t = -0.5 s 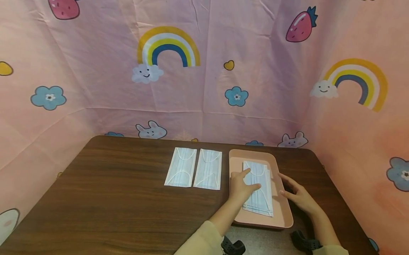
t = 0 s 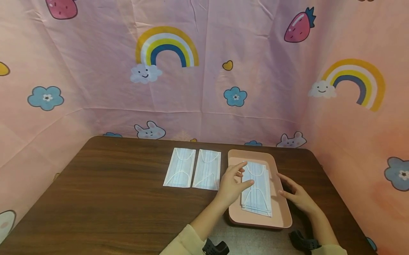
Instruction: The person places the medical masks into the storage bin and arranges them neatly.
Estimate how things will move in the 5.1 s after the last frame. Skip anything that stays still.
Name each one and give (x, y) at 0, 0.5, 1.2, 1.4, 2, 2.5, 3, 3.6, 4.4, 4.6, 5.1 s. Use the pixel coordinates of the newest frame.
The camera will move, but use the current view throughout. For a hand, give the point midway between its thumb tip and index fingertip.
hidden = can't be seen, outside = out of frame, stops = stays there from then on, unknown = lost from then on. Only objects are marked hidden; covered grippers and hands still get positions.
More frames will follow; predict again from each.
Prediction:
left hand: (244, 171) (232, 164) (196, 148) (184, 146) (166, 151) (166, 158) (168, 162) (170, 164) (171, 165) (171, 165) (166, 162)

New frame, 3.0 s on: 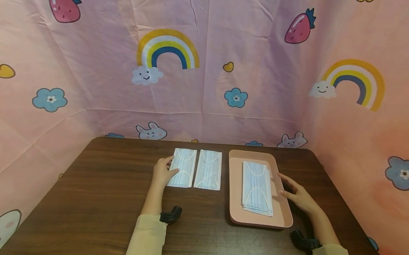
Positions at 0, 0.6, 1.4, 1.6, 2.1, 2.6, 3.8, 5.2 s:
light blue medical mask: (181, 168) (183, 167) (185, 168) (185, 168) (181, 169) (177, 157) (205, 151) (251, 175)
left hand: (170, 163) (171, 164) (173, 165) (173, 165) (168, 163) (163, 154) (193, 147) (241, 170)

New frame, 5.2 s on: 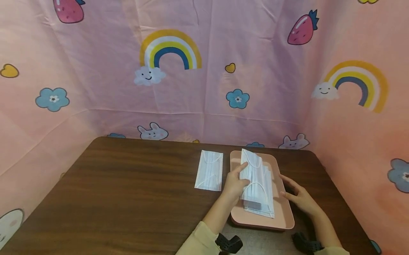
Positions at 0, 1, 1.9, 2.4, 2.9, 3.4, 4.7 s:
light blue medical mask: (252, 176) (257, 185) stops
left hand: (242, 171) (247, 180) (248, 180) (247, 175) (232, 171) (207, 164) (199, 164)

